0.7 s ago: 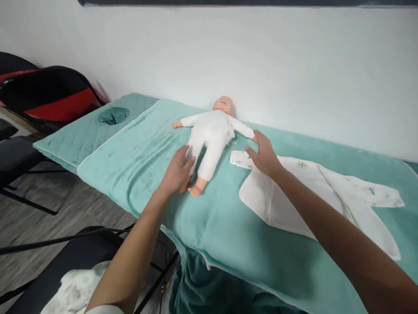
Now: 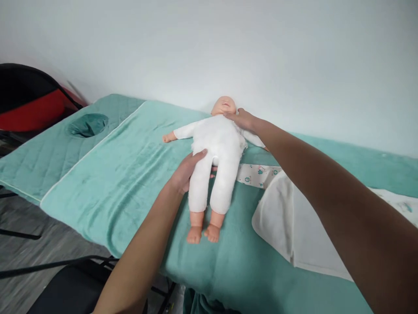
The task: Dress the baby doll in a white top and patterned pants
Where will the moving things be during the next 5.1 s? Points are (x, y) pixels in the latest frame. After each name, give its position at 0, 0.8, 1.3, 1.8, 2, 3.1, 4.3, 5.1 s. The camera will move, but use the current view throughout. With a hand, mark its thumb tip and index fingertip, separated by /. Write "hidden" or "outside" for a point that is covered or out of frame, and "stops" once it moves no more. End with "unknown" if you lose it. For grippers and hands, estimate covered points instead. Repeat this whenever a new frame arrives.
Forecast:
baby doll with white cloth body: (217, 145) (360, 209) (365, 213) (362, 215) (375, 224) (372, 219) (364, 225) (341, 211)
white printed baby top: (330, 227) (330, 227) (330, 227) (327, 219) (337, 221) (334, 211) (386, 241) (345, 217)
left hand: (208, 150)/(214, 154) (387, 235)/(351, 210) (326, 204)/(321, 217) (287, 185)/(282, 186) (283, 182)/(280, 186) (279, 181)/(274, 180) outside (345, 186)/(370, 164)
right hand: (224, 113)/(233, 112) (358, 158)/(358, 148) (302, 172)/(300, 162) (297, 180)/(297, 172) (304, 189)/(299, 180) (379, 181)/(371, 170) (396, 216)/(372, 184) (398, 217)/(371, 184)

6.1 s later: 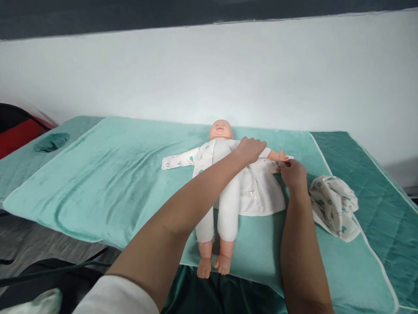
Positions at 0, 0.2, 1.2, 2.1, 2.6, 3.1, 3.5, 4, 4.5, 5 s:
baby doll with white cloth body: (221, 171) (220, 171) (218, 171) (215, 175) (206, 176) stops
white printed baby top: (232, 174) (232, 174) hidden (220, 171) stops
left hand: (254, 154)/(261, 150) (250, 153)/(257, 149) (249, 155)/(253, 147) (215, 143)/(222, 143) (192, 204)/(193, 190) (188, 205)/(189, 206) (189, 182)/(192, 180) (192, 178)/(197, 180) (192, 179)/(194, 189) (197, 183)/(192, 194)
right hand: (275, 164)/(275, 169) (262, 169)/(270, 173) unknown

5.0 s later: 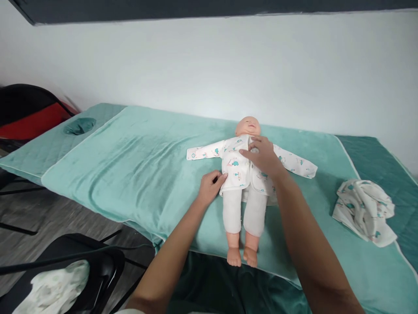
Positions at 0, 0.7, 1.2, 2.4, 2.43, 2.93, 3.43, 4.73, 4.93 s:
left hand: (226, 174)/(219, 184) (220, 169)/(217, 182) (221, 164)/(223, 167) (204, 140)/(212, 141) (203, 140)/(211, 140) (197, 140)/(199, 137) (189, 144)/(186, 140) (224, 182)/(224, 179) (219, 181)/(220, 182)
right hand: (241, 152)/(248, 154) (247, 172)/(251, 177) (280, 163)/(278, 169) (291, 157)/(285, 158) (293, 158)/(288, 158) (310, 158)/(309, 153) (316, 166)/(327, 160) (274, 195)/(280, 183) (276, 197)/(281, 185)

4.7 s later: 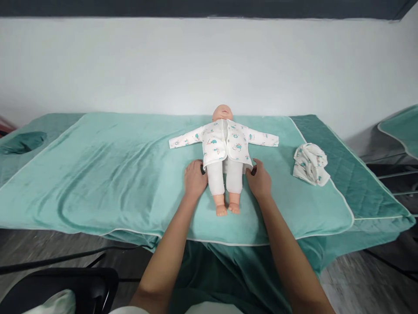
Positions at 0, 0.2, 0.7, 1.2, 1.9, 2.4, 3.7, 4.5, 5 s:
patterned baby pants: (311, 164) (311, 164) (311, 164) (311, 164) (311, 164) (311, 164) (311, 159) (228, 175) (210, 171)
left hand: (206, 168)/(206, 166) (202, 168)/(203, 169) (209, 161)/(208, 158) (198, 153)/(197, 158) (207, 157)/(205, 156) (195, 156)/(196, 160) (201, 169)/(206, 167) (222, 181)/(222, 171) (176, 169)/(162, 146)
right hand: (249, 169)/(253, 159) (251, 171)/(254, 161) (249, 167)/(249, 156) (250, 152)/(250, 161) (249, 147)/(248, 149) (248, 154)/(245, 154) (294, 169)/(305, 157) (231, 177)/(227, 164) (231, 172)/(232, 155)

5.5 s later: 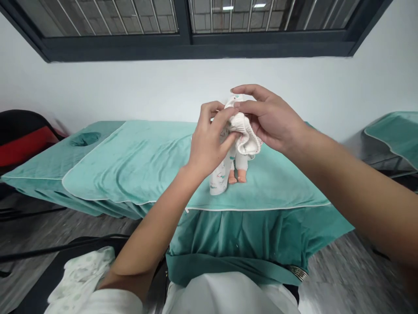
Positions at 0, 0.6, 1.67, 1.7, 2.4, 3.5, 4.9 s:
patterned baby pants: (234, 140) (223, 145) (221, 133) (221, 132) (223, 144) (225, 147) (237, 178)
left hand: (240, 133)/(237, 114) (228, 116)/(221, 116) (211, 112)/(206, 117) (210, 111)/(205, 116) (229, 130)/(228, 132) (234, 139)/(235, 141) (240, 171)/(242, 173)
right hand: (232, 103)/(231, 93) (224, 131)/(221, 115) (239, 121)/(244, 125) (239, 120)/(244, 125) (232, 117)/(236, 126) (234, 129)/(230, 132) (244, 173)/(242, 172)

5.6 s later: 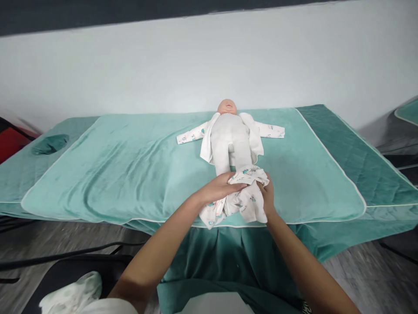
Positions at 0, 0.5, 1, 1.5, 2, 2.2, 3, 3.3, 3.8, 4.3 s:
patterned baby pants: (238, 196) (237, 183) (231, 171) (223, 175) (220, 175) (220, 176) (226, 172) (222, 171) (236, 188) (238, 201)
left hand: (248, 185)/(251, 180) (241, 167)/(240, 165) (227, 149)/(229, 148) (226, 157)/(225, 153) (228, 154)/(229, 151) (224, 158)/(226, 152) (225, 158)/(226, 157) (222, 150)/(224, 154) (232, 185)/(232, 184) (224, 205)/(226, 200)

